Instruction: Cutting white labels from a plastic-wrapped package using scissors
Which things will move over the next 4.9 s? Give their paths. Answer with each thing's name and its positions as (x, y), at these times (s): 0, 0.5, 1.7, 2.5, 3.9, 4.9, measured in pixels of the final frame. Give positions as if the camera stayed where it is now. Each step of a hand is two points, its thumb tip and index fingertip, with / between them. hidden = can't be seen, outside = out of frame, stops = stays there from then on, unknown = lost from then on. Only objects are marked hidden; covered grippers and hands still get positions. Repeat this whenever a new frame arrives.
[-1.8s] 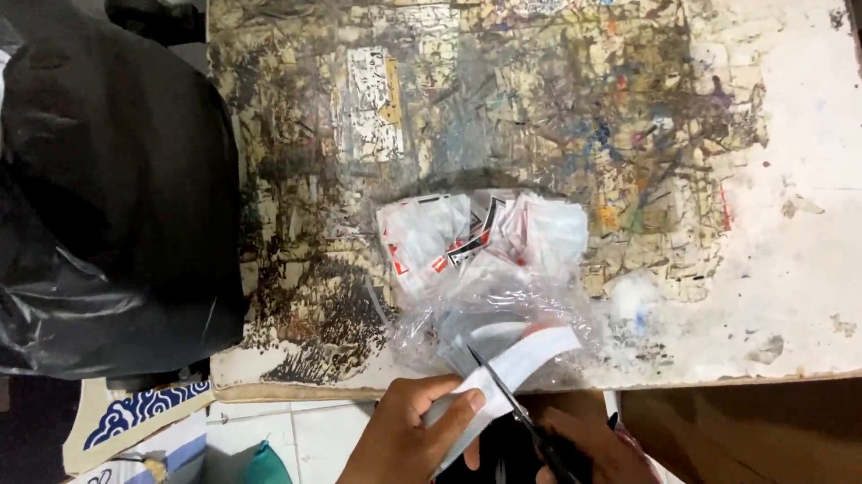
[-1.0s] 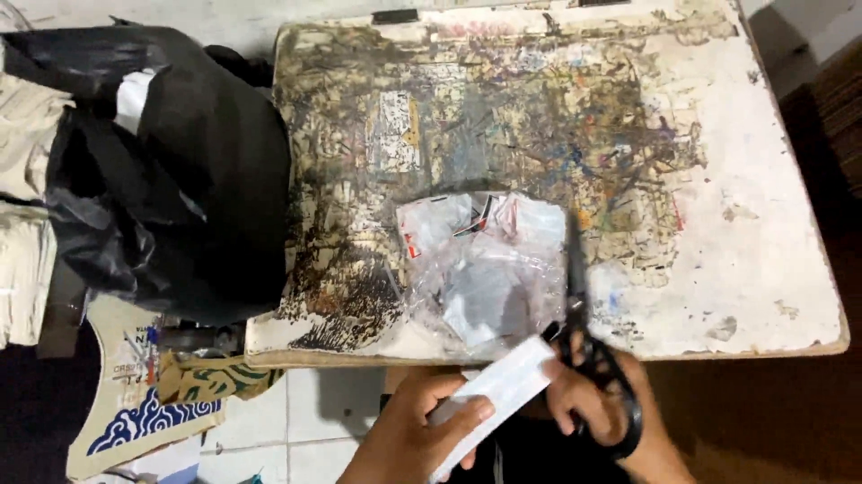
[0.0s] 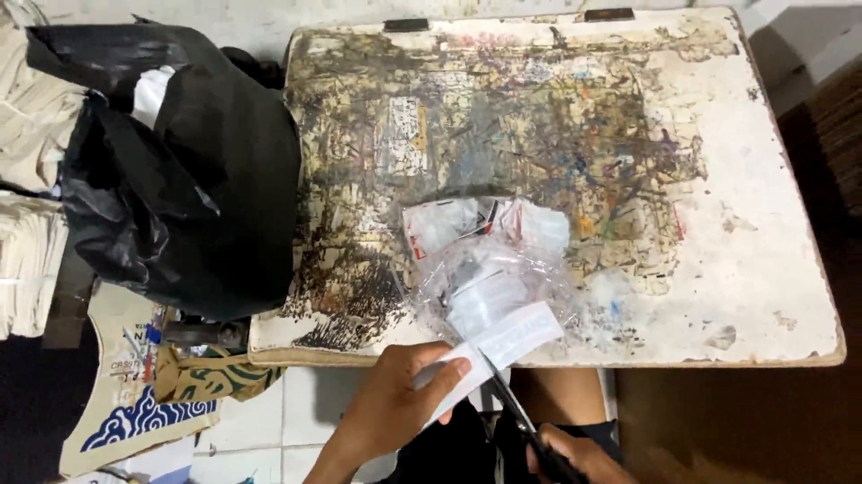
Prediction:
black scissors: (528, 428) (526, 427) (525, 398) (595, 338) (523, 422) (530, 420)
white label strip: (471, 366) (471, 371) (463, 377) (481, 388) (470, 364) (459, 381)
left hand: (463, 362)/(471, 378) (466, 368)/(462, 394) (482, 361)/(490, 373) (481, 391)/(481, 401) (464, 363)/(463, 391) (473, 364)/(470, 393)
right hand: (540, 461)/(536, 469) (531, 477)/(543, 466) (512, 421)/(518, 428) (549, 351)/(576, 396) (532, 466)/(531, 458) (525, 448)/(550, 455)

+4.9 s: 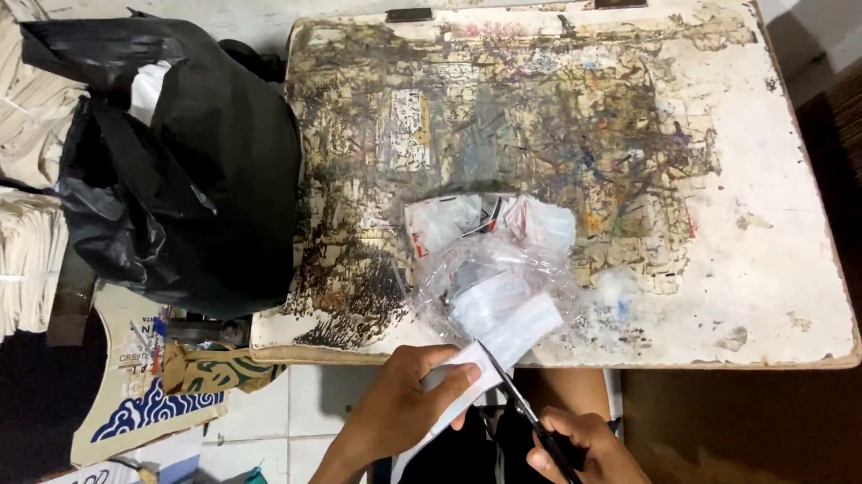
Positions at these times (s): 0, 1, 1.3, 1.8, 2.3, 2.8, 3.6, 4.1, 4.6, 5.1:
black scissors: (533, 421) (532, 381) (545, 365) (613, 333) (576, 412) (531, 424) (532, 428) (535, 430) (532, 417) (529, 377)
white label strip: (461, 383) (465, 345) (476, 384) (499, 385) (482, 358) (493, 365) (492, 368) (462, 392) (467, 380) (472, 349)
left hand: (476, 366)/(472, 395) (479, 334)/(468, 363) (495, 363)/(504, 381) (466, 399)/(473, 399) (456, 366)/(458, 382) (467, 376)/(473, 385) (469, 378)/(472, 391) (474, 378)/(480, 393) (477, 369)/(475, 385) (477, 334)/(470, 342)
right hand: (528, 450)/(554, 456) (522, 404)/(543, 417) (514, 390)/(523, 397) (566, 355)/(566, 357) (566, 406)/(555, 406) (527, 478)/(537, 463) (530, 467)/(546, 468) (530, 463)/(551, 468) (528, 446)/(549, 452) (519, 397)/(544, 415)

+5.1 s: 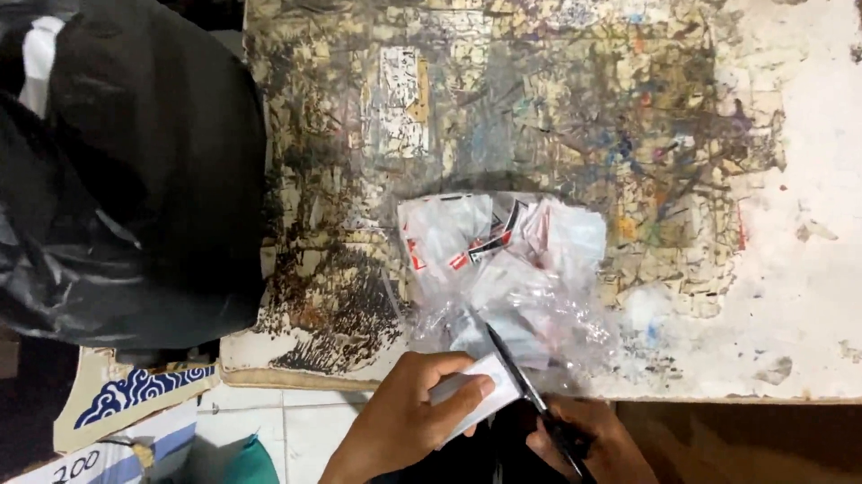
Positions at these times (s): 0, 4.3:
black scissors: (541, 409) (758, 320)
left hand: (487, 379)/(476, 374) outside
right hand: (530, 436)/(556, 451) outside

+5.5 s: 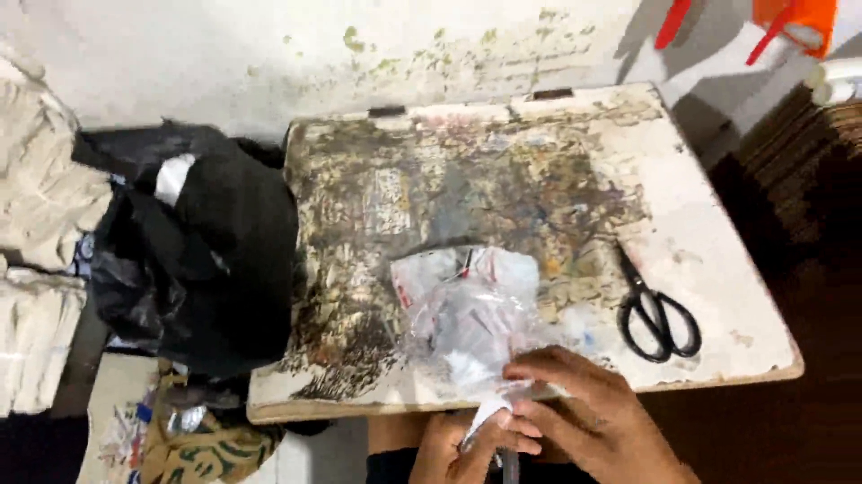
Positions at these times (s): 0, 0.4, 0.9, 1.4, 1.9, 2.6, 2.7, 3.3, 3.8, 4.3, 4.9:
white label strip: (488, 417) (508, 395) (508, 388) (505, 381) (510, 380) (510, 386) (510, 387) (506, 398) (512, 401) (499, 407) (473, 391)
left hand: (507, 415)/(534, 414) (512, 387)/(519, 382) (507, 376)/(508, 386) (492, 372)/(518, 368) (498, 379)/(519, 368) (500, 388)/(519, 381) (500, 390)/(518, 386) (491, 391)/(507, 404) (514, 421)/(529, 422) (490, 423)/(502, 452) (464, 399)/(470, 429)
right hand: (519, 407)/(505, 372) (534, 382)/(521, 373) (519, 376)/(517, 358) (526, 377)/(528, 356) (518, 365)/(524, 354) (518, 353)/(529, 361) (519, 354)/(531, 360) (518, 373)/(516, 374) (526, 358)/(528, 372) (537, 348)/(541, 368) (660, 344)/(686, 319)

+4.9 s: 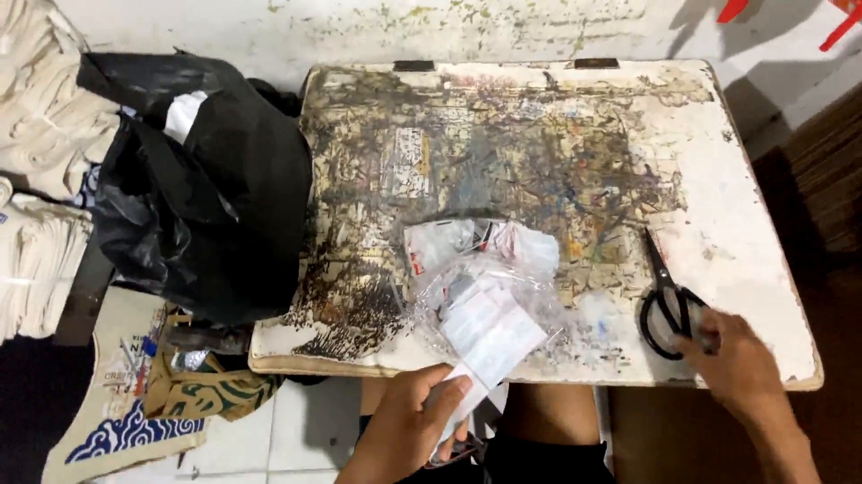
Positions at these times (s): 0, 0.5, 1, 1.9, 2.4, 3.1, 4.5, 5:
black scissors: (669, 301) (695, 316) (534, 448) (520, 413) (520, 408) (530, 375) (531, 440) (531, 424)
white label strip: (481, 370) (484, 365) (472, 349) (480, 363) (485, 365) (465, 376) (485, 354) (488, 363)
left hand: (472, 377)/(474, 406) (475, 372)/(477, 398) (465, 357)/(468, 382) (476, 367)/(484, 384) (483, 372)/(478, 397) (478, 360)/(481, 361) (476, 357)/(480, 370) (480, 371)/(480, 386)
right hand: (673, 342)/(703, 318) (676, 344)/(688, 346) outside (534, 471)/(531, 471) (524, 453)/(537, 460) (521, 436)/(540, 446) outside/(551, 483) (537, 472)/(540, 473)

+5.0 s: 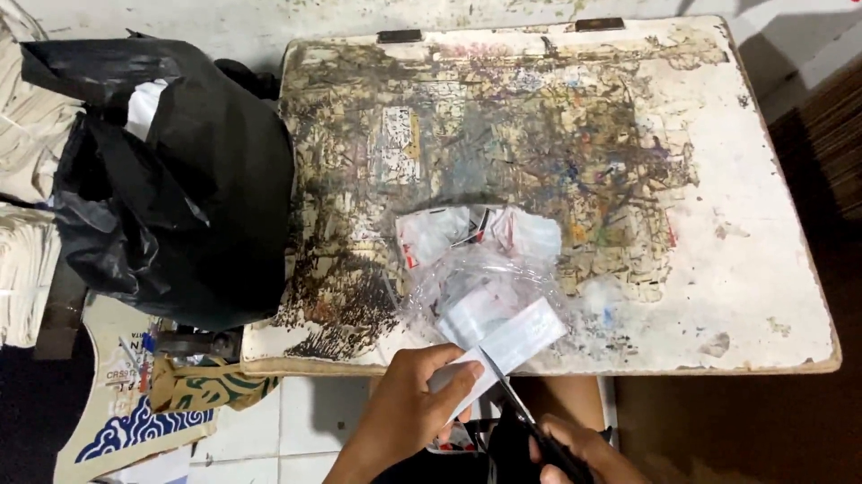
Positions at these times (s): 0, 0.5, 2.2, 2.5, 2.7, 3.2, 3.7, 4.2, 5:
black scissors: (533, 425) (536, 427) (582, 406) (528, 439) (525, 436) (526, 433) (528, 432) (525, 391) (609, 341)
white label strip: (488, 359) (500, 368) (469, 361) (484, 366) (485, 369) (484, 369) (482, 379) (462, 367) (500, 388)
left hand: (478, 369)/(480, 383) (493, 374)/(497, 391) (457, 367)/(460, 387) (468, 370)/(464, 395) (471, 375)/(471, 393) (476, 373)/(475, 394) (486, 374)/(483, 397) (482, 341)/(472, 372) (482, 395)/(491, 398)
right hand: (542, 468)/(544, 464) (534, 460)/(551, 464) (588, 443)/(560, 423) (546, 477)/(540, 483) (529, 480)/(540, 477) (527, 473)/(559, 470) (524, 463)/(554, 466) (510, 405)/(528, 428) (565, 358)/(590, 394)

